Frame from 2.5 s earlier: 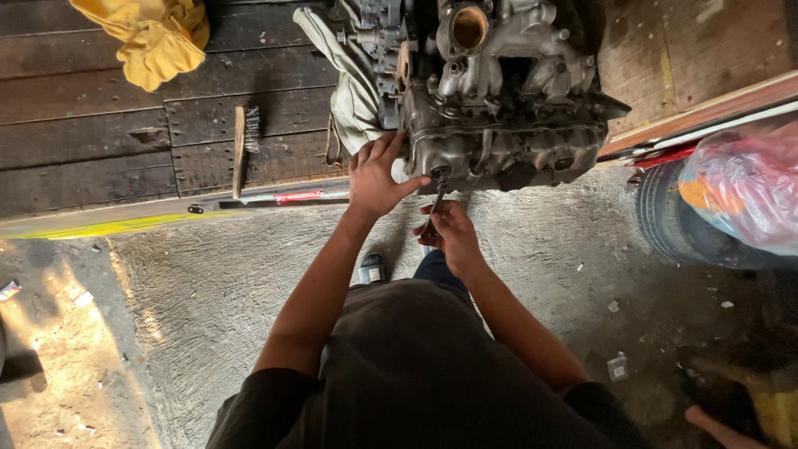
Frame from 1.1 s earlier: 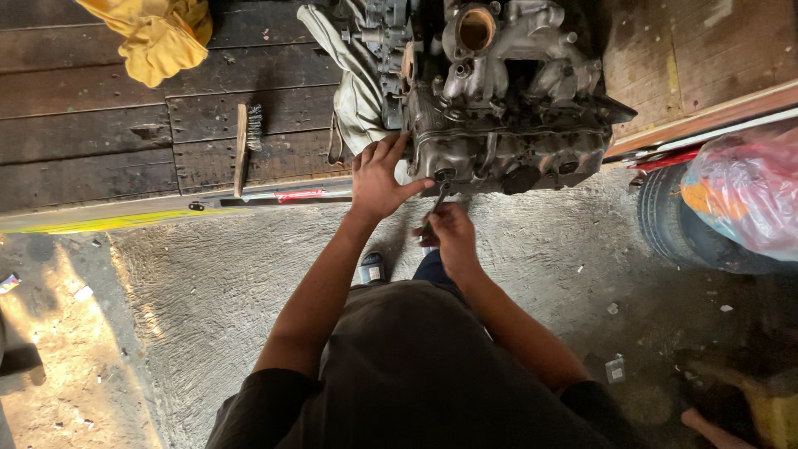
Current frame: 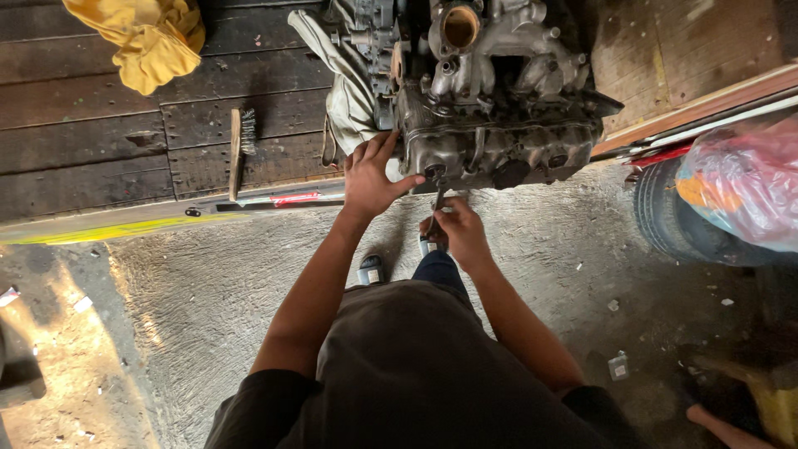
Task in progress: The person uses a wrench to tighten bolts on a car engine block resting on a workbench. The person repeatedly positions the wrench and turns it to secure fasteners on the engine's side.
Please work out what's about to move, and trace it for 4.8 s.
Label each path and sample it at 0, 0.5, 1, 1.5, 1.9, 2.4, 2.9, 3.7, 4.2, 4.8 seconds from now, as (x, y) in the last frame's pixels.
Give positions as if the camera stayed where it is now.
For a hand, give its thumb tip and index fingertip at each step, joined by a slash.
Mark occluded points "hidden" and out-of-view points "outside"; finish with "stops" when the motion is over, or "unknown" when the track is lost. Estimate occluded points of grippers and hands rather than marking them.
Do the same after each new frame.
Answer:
metal wrench: (436, 208) (422, 208) (435, 203) (465, 182) (458, 207) (430, 208) (427, 205) (480, 177) (440, 211) (420, 206)
right hand: (439, 212)/(434, 210) (426, 210)/(420, 207) (436, 207)/(432, 202) (478, 186)/(476, 180) (462, 210)/(456, 206) (432, 213)/(428, 209) (425, 209)/(424, 204) (484, 182)/(488, 175) (443, 217)/(440, 213) (422, 211)/(420, 208)

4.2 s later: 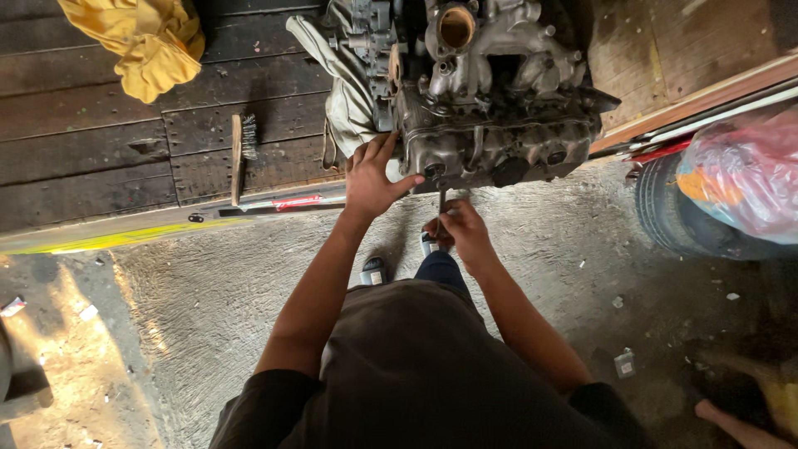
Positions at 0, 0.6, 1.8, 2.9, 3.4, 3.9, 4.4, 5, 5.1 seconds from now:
metal wrench: (441, 210) (421, 205) (494, 178) (426, 206) (423, 199) (421, 198) (440, 194) (464, 187) (467, 195)
right hand: (445, 216)/(441, 211) (423, 209)/(421, 206) (497, 188)/(499, 182) (427, 212)/(429, 206) (422, 207)/(424, 200) (421, 205)/(424, 198) (440, 201)/(440, 190) (476, 200)/(470, 186) (472, 205)/(466, 195)

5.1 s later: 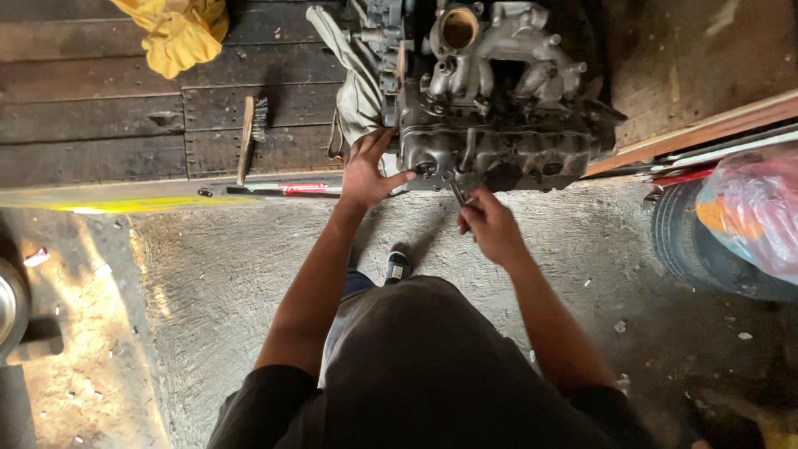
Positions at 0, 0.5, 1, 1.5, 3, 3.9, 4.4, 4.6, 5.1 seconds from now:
metal wrench: (460, 198) (426, 205) (420, 206) (442, 200) (424, 205) (448, 198) (455, 177) (473, 191) (427, 207)
right hand: (463, 209)/(459, 199) (425, 212)/(424, 206) (420, 208)/(420, 203) (440, 206)/(443, 200) (424, 212)/(422, 209) (448, 204)/(450, 201) (465, 181)/(465, 176) (481, 201)/(477, 193) (428, 215)/(427, 210)

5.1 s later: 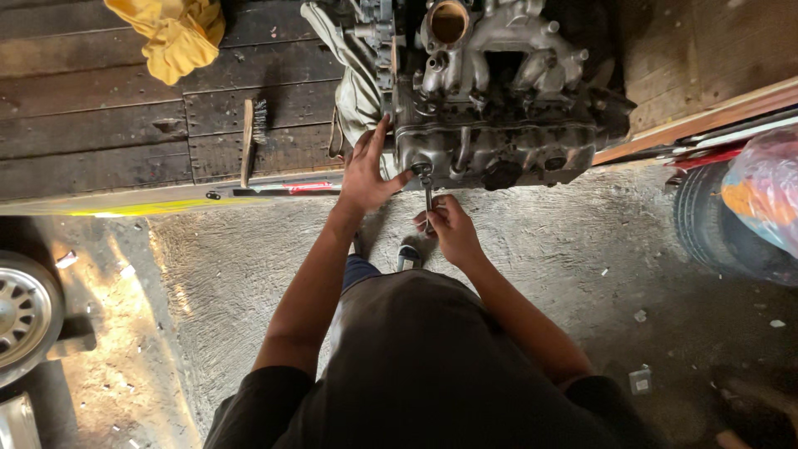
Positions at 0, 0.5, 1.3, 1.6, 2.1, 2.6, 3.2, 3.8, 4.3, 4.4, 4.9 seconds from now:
metal wrench: (429, 205) (423, 201) (450, 173) (469, 168) (432, 206) (421, 203) (436, 198) (455, 170) (443, 195) stops
right hand: (430, 213)/(429, 208) (424, 209)/(422, 203) (471, 174)/(457, 167) (471, 189)/(472, 181) (432, 211)/(432, 210) (422, 209)/(419, 207) (434, 202)/(433, 197) (465, 176)/(468, 169) (447, 205)/(449, 201) (445, 205)/(447, 203) (444, 200)/(446, 196)

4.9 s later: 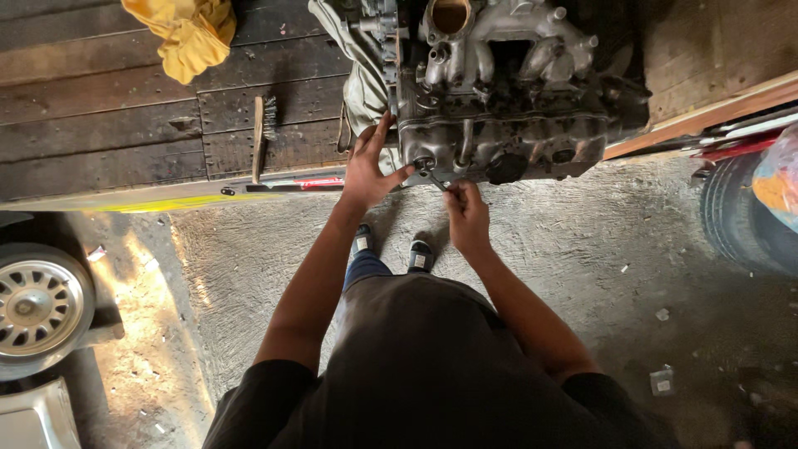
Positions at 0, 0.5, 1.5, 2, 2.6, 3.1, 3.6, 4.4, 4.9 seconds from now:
metal wrench: (446, 188) (453, 180) (473, 149) (446, 200) (433, 192) (448, 183) (448, 153) (443, 191) (444, 188)
right hand: (446, 194)/(449, 190) (458, 189)/(461, 184) (480, 158)/(478, 147) (448, 205)/(448, 200) (434, 199)/(434, 190) (449, 192)/(449, 181) (464, 161)/(461, 156) (445, 197)/(442, 190) (444, 195)/(444, 187)

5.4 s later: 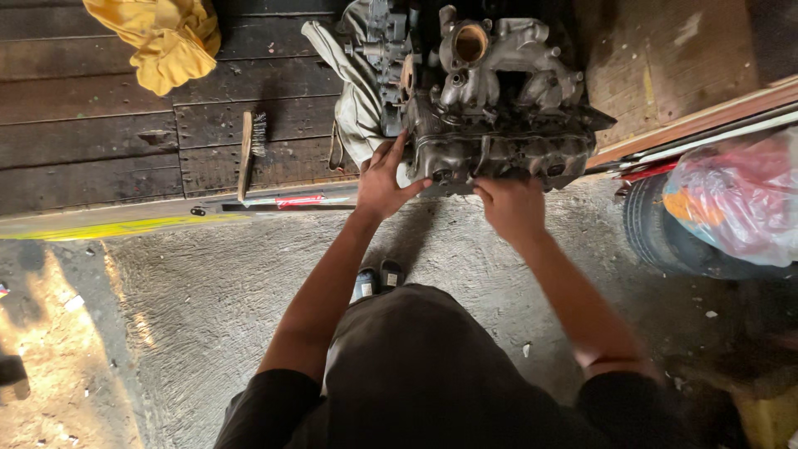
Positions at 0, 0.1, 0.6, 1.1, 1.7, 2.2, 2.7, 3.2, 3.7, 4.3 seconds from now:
metal wrench: (466, 185) (471, 174) (482, 203) (440, 207) (452, 205) (462, 173) (466, 210) (436, 212) (439, 206) (469, 190)
right hand: (475, 190)/(477, 187) (483, 183)/(480, 180) (483, 211)/(484, 204) (440, 216)/(438, 213) (451, 210)/(451, 204) (482, 178)/(466, 171) (466, 212)/(462, 208) (440, 212)/(435, 207) (438, 208)/(436, 202) (475, 199)/(474, 191)

